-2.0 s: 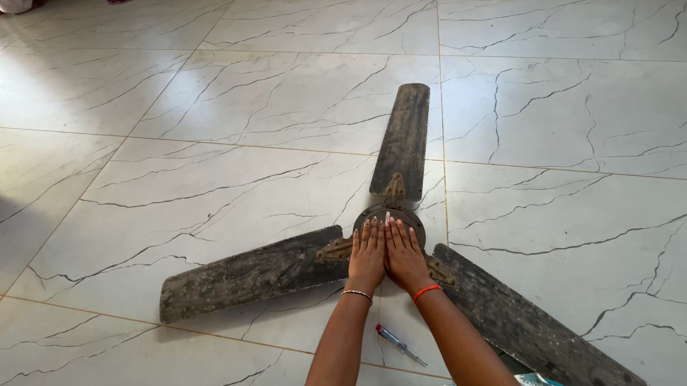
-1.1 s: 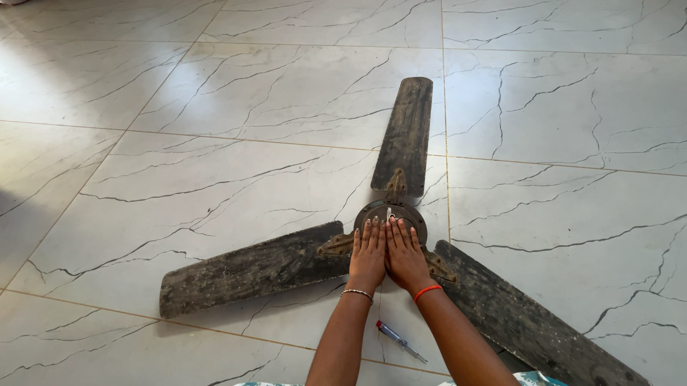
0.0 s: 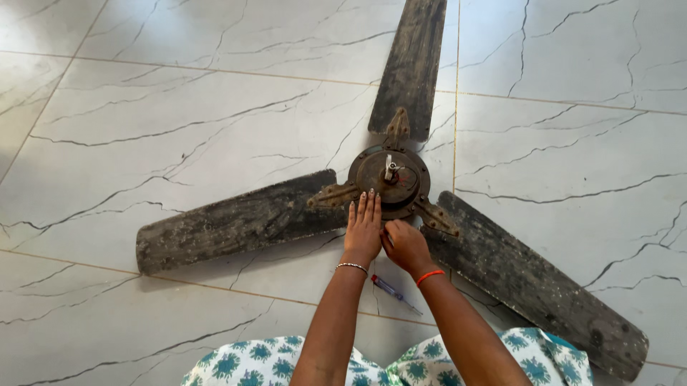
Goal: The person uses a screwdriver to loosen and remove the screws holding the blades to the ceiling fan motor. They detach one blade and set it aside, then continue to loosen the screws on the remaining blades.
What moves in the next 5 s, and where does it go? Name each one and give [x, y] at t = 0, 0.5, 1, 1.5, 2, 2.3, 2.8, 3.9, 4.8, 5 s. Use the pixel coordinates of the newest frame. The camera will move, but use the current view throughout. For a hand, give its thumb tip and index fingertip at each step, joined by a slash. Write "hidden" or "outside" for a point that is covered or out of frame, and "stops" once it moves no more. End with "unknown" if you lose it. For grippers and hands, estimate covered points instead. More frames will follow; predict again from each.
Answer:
small screwdriver with red cap: [394, 293] [395, 289] [408, 217] [417, 214] [419, 215] [429, 205] [436, 201] [438, 199] [431, 206] [431, 207]
left hand: [382, 228]/[377, 196] [378, 234]/[372, 199] [380, 234]/[371, 196] [382, 231]/[369, 183] [387, 232]/[370, 186] [393, 230]/[371, 188] [387, 216]/[400, 195] [394, 213]/[407, 193] stops
right hand: [382, 233]/[389, 233] [377, 283]/[385, 273] [399, 218]/[400, 212] [429, 218]/[427, 192] [432, 218]/[426, 192] [423, 203]/[431, 199] [427, 201]/[435, 198] [425, 198]/[434, 195] [428, 200]/[430, 212] [430, 207]/[432, 214]

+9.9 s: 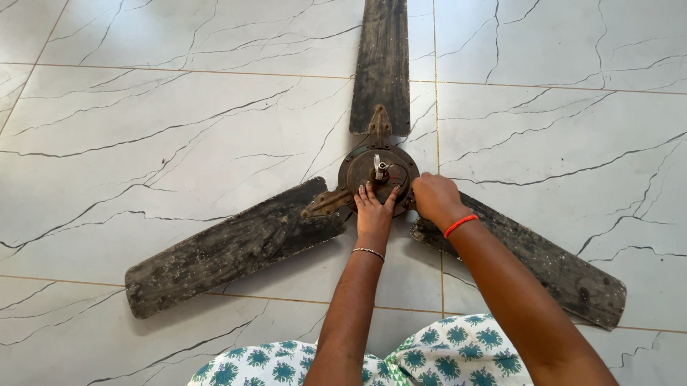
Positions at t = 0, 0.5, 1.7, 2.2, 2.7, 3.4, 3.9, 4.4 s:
right hand: [424, 199]/[423, 195] [427, 202]/[426, 201] [427, 193]/[427, 194] [424, 192]/[422, 192] [416, 192]/[414, 193] [416, 187]/[414, 188] [403, 195]/[407, 194] [397, 198]/[407, 198]

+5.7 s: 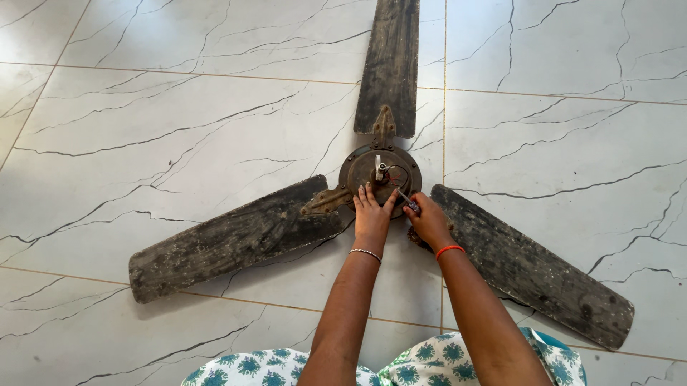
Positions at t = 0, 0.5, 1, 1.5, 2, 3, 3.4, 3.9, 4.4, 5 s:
small screwdriver with red cap: [410, 203] [410, 205] [409, 205] [409, 205] [408, 205] [407, 205] [406, 204] [406, 206] [407, 207] [389, 241]
left hand: [381, 213]/[396, 187] [381, 214]/[395, 188] [381, 212]/[394, 188] [380, 214]/[394, 188] [381, 214]/[394, 188] [380, 213]/[393, 188] [380, 216]/[393, 189] [380, 214]/[393, 189] [376, 220]/[388, 194] [385, 257]/[382, 257]
right hand: [404, 209]/[413, 203] [405, 208]/[409, 202] [406, 209]/[409, 201] [404, 208]/[409, 201] [404, 210]/[412, 202] [403, 208]/[408, 201] [403, 208]/[407, 201] [404, 208]/[407, 201] [402, 211]/[408, 207] [386, 251]/[396, 252]

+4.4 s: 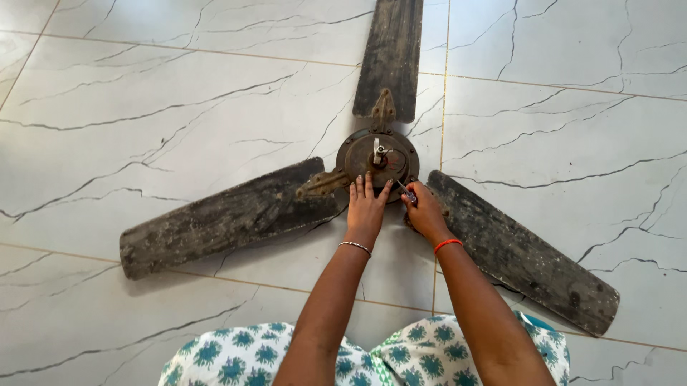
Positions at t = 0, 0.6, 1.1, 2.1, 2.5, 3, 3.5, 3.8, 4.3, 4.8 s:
dusty three-blade ceiling fan: [378, 165] [378, 165] [378, 165] [375, 165] [380, 162] [386, 162] [383, 166] [381, 172] [384, 180] [384, 178]
small screwdriver with red cap: [408, 193] [388, 228] [398, 230] [405, 188] [404, 196] [407, 198] [408, 199] [410, 201] [417, 195] [416, 192]
left hand: [376, 206]/[389, 180] [385, 243]/[382, 242] [387, 244]/[384, 237] [382, 188]/[369, 151] [380, 195]/[375, 154] [360, 184]/[342, 181] [355, 187]/[350, 190] [357, 196]/[351, 199] [368, 208]/[360, 210] [389, 213]/[405, 188]
right hand: [402, 196]/[408, 193] [385, 237]/[396, 238] [393, 237]/[396, 233] [407, 203]/[410, 175] [412, 212]/[407, 183] [411, 213]/[408, 184] [406, 215]/[410, 185] [410, 216]/[412, 186] [416, 212]/[421, 183] [417, 208]/[422, 181]

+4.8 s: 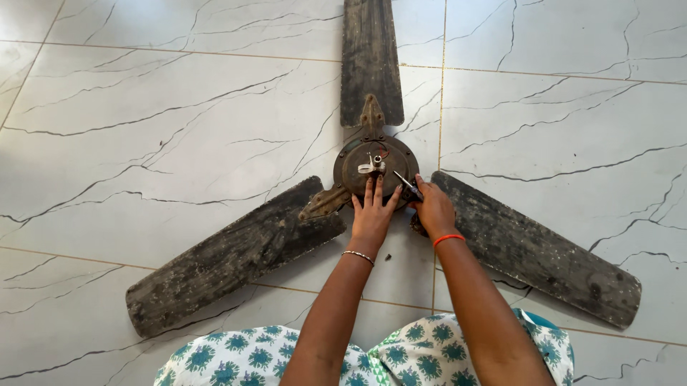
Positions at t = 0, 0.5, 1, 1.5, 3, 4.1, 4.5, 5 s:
small screwdriver with red cap: [411, 188] [439, 180] stops
left hand: [385, 210]/[400, 184] [387, 209]/[407, 190] [397, 203]/[410, 187] [398, 204]/[411, 185] stops
right hand: [413, 204]/[417, 177] [447, 188]/[445, 181] [444, 181]/[442, 176] [442, 178]/[442, 177] [447, 179]/[440, 176] [452, 180]/[448, 178] [451, 178]/[444, 177] [451, 176]/[449, 174]

